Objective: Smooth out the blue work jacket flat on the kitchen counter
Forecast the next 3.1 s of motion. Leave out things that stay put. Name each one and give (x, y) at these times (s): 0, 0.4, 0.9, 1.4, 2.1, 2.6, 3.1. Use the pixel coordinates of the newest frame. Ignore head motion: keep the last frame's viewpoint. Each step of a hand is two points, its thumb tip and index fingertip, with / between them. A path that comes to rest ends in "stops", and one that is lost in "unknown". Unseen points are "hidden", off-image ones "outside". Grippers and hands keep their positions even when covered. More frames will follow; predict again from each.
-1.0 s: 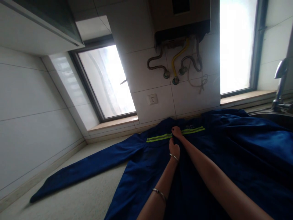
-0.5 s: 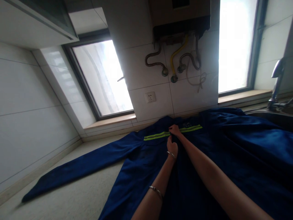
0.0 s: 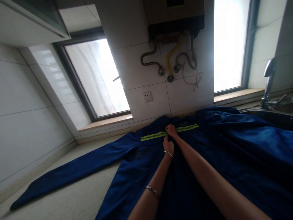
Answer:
blue work jacket with yellow stripes: (176, 162) (176, 162) (176, 163) (176, 163) (175, 167) (176, 170) (176, 171)
left hand: (170, 144)/(169, 135) (170, 144)/(169, 135) (171, 143)/(170, 135) (170, 144)/(170, 135) (176, 144)/(175, 140) (178, 145)/(175, 140) (179, 148)/(177, 142)
right hand: (167, 129)/(166, 129) (164, 130)/(165, 129) (164, 130)/(165, 128) (163, 131)/(165, 130) (185, 172)/(189, 170) unknown

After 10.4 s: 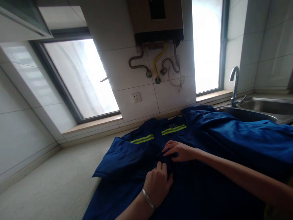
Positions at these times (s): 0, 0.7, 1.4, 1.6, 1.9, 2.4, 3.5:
left hand: (169, 174)/(167, 171) (161, 171)/(164, 173) (162, 169)/(163, 165) (161, 168)/(163, 165) (162, 168)/(163, 165) (161, 167)/(163, 162) (161, 169)/(164, 168)
right hand: (173, 160)/(164, 159) (169, 163)/(163, 162) (169, 162)/(162, 161) (169, 168)/(163, 163) (168, 166)/(163, 161) (168, 165)/(164, 161) (167, 168)/(166, 165)

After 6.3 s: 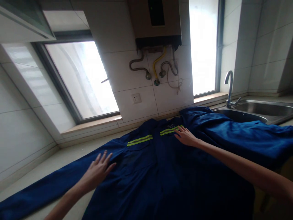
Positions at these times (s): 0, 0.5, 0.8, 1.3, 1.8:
right hand: (175, 137)/(174, 131) (183, 137)/(180, 133) (182, 137)/(180, 132) (172, 137)/(172, 131) (171, 136)/(172, 129)

